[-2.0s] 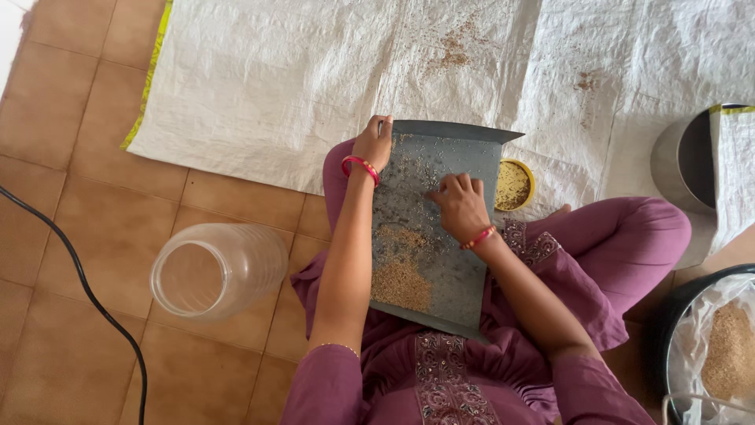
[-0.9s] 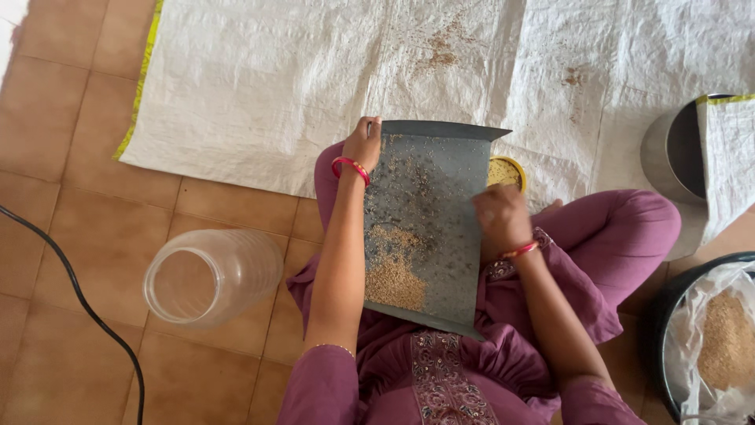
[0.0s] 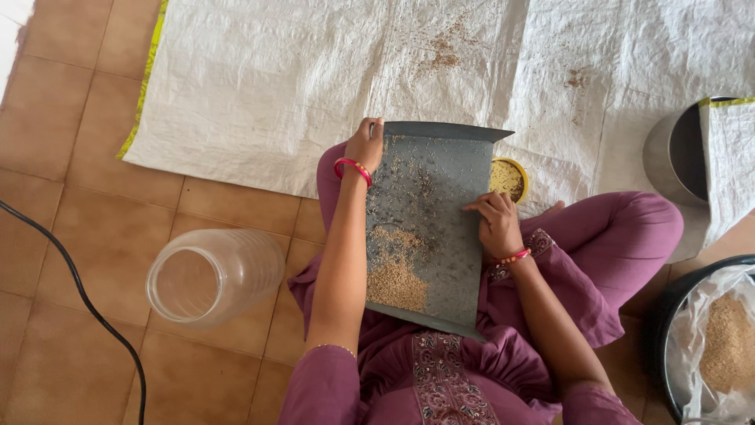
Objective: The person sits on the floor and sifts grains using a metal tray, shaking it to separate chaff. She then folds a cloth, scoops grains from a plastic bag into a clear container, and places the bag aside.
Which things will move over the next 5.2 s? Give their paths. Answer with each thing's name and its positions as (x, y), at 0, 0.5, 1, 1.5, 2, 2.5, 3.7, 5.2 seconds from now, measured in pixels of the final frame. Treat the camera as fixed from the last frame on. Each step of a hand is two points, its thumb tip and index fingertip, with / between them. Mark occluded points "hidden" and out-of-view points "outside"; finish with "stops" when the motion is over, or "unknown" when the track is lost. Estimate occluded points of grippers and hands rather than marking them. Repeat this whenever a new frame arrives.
right hand: (491, 215)/(467, 208) (504, 201)/(488, 193) (446, 217)/(476, 183) (440, 204)/(443, 173) (482, 182)/(475, 182) (453, 201)/(442, 191) (471, 210)/(458, 205) (479, 188)/(502, 158)

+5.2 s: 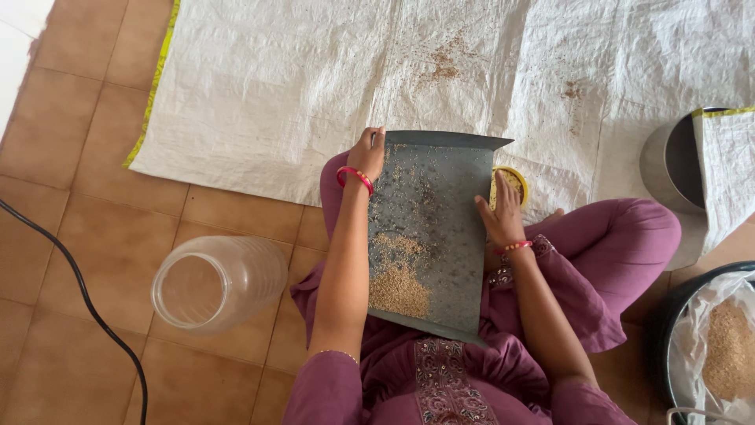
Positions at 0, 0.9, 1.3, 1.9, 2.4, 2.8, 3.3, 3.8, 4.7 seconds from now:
grey metal winnowing tray: (428, 235) (418, 231) (403, 147) (445, 125) (462, 123) (439, 118) (483, 115) (485, 124) (486, 124)
left hand: (382, 130)/(379, 133) (354, 134)/(353, 132) (293, 113)/(301, 120) (320, 123)/(342, 117) (345, 119)/(362, 115) (339, 127)/(344, 125) (379, 108)/(376, 110) (388, 111)/(384, 111) (390, 111)/(387, 112)
right hand: (478, 199)/(499, 170) (481, 198)/(485, 180) (539, 187)/(488, 178) (526, 174)/(551, 163) (547, 158)/(554, 138) (554, 152)/(526, 139) (585, 145)/(576, 139) (576, 160)/(569, 154) (576, 160)/(569, 156)

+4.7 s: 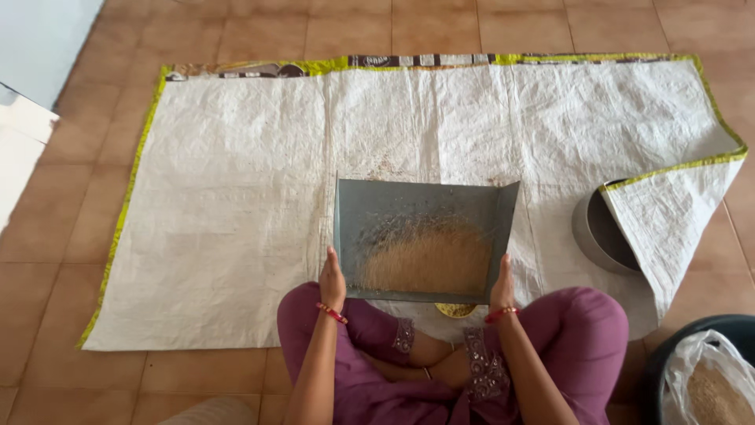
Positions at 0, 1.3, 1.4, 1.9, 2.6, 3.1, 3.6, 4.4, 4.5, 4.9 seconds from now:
grey metal winnowing tray: (421, 242) (432, 198) (430, 209) (414, 245) (414, 245) (432, 210) (407, 250) (413, 265) (410, 260) (410, 255)
left hand: (330, 251)/(332, 248) (297, 241)/(307, 219) (305, 242)/(312, 222) (324, 254)/(325, 254) (323, 252)/(326, 255) (294, 252)/(304, 232) (319, 255)/(319, 257) (320, 268)/(322, 267) (318, 265)/(320, 266) (316, 263)/(318, 263)
right hand: (510, 259)/(507, 252) (548, 247)/(541, 232) (535, 252)/(531, 235) (501, 259)/(499, 255) (499, 259)/(500, 255) (544, 264)/(539, 243) (493, 261)/(491, 262) (498, 277)/(493, 272) stops

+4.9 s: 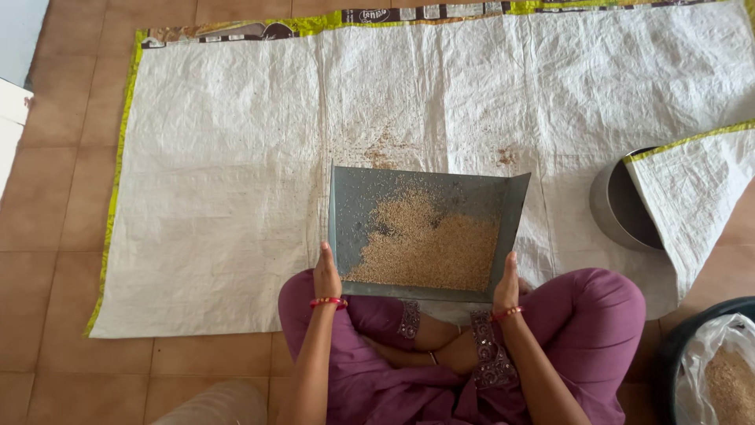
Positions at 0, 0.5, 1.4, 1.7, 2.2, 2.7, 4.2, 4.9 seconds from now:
grey metal winnowing tray: (422, 234) (423, 232) (422, 231) (423, 231) (420, 235) (470, 280) outside outside
left hand: (323, 246)/(325, 243) (321, 247)/(324, 242) (321, 252)/(324, 246) (322, 251)/(326, 246) (317, 254)/(319, 246) (362, 291)/(358, 277) (738, 412)/(679, 363) (719, 386)/(665, 360)
right hand: (516, 255)/(513, 249) (517, 255)/(513, 253) (521, 245)/(507, 243) (517, 252)/(515, 247) (526, 259)/(515, 247) (597, 328)/(552, 301) outside outside

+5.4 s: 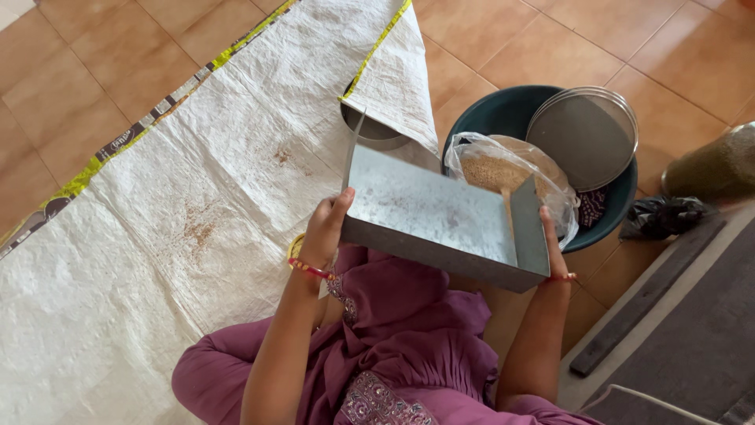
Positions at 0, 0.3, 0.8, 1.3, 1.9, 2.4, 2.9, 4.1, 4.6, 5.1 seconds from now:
grey metal winnowing tray: (439, 215) (434, 219) (359, 251) (210, 359) outside outside outside outside stops
small round yellow dish: (296, 248) (296, 248) (296, 248) (296, 248) (296, 248) (296, 248) (305, 253) outside outside outside
left hand: (346, 194)/(351, 204) (336, 204)/(345, 215) (274, 308)/(276, 286) outside outside outside outside outside outside outside
right hand: (546, 209)/(523, 207) (542, 209)/(523, 201) (453, 216)/(445, 207) (299, 295)/(287, 293) (278, 306)/(276, 314) (280, 272)/(280, 274) (305, 241)/(318, 217) (168, 418)/(171, 405) outside (329, 294)/(313, 262)

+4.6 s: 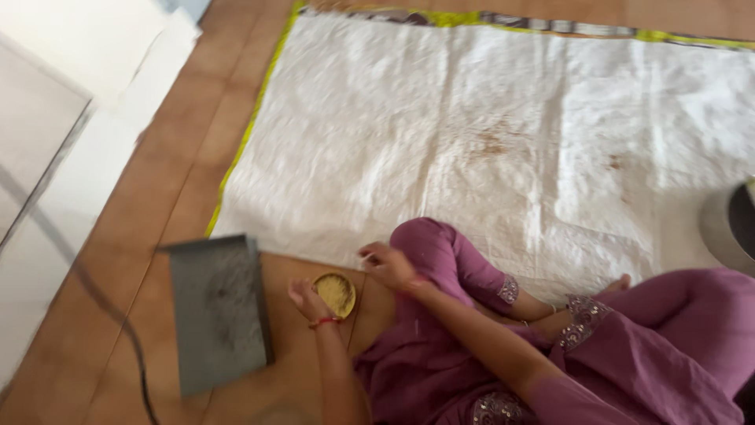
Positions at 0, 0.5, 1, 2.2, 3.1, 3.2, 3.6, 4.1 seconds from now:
white woven sheet with yellow-green border: (517, 150) (508, 151) (511, 141) (514, 137) (543, 124) (546, 125) (556, 148) (577, 165)
left hand: (303, 274)/(290, 271) (311, 225)/(318, 237) (317, 173)/(315, 169) (254, 194)/(258, 196) (494, 210)/(484, 199) (506, 234)/(492, 220) (501, 286)/(477, 264) (489, 266)/(438, 225)
right hand: (367, 263)/(363, 251) (543, 303)/(553, 266) (570, 246)/(567, 238) (576, 271)/(561, 267) (584, 147)/(550, 143) (573, 139)/(549, 128) (637, 199)/(544, 157) (534, 218)/(555, 168)

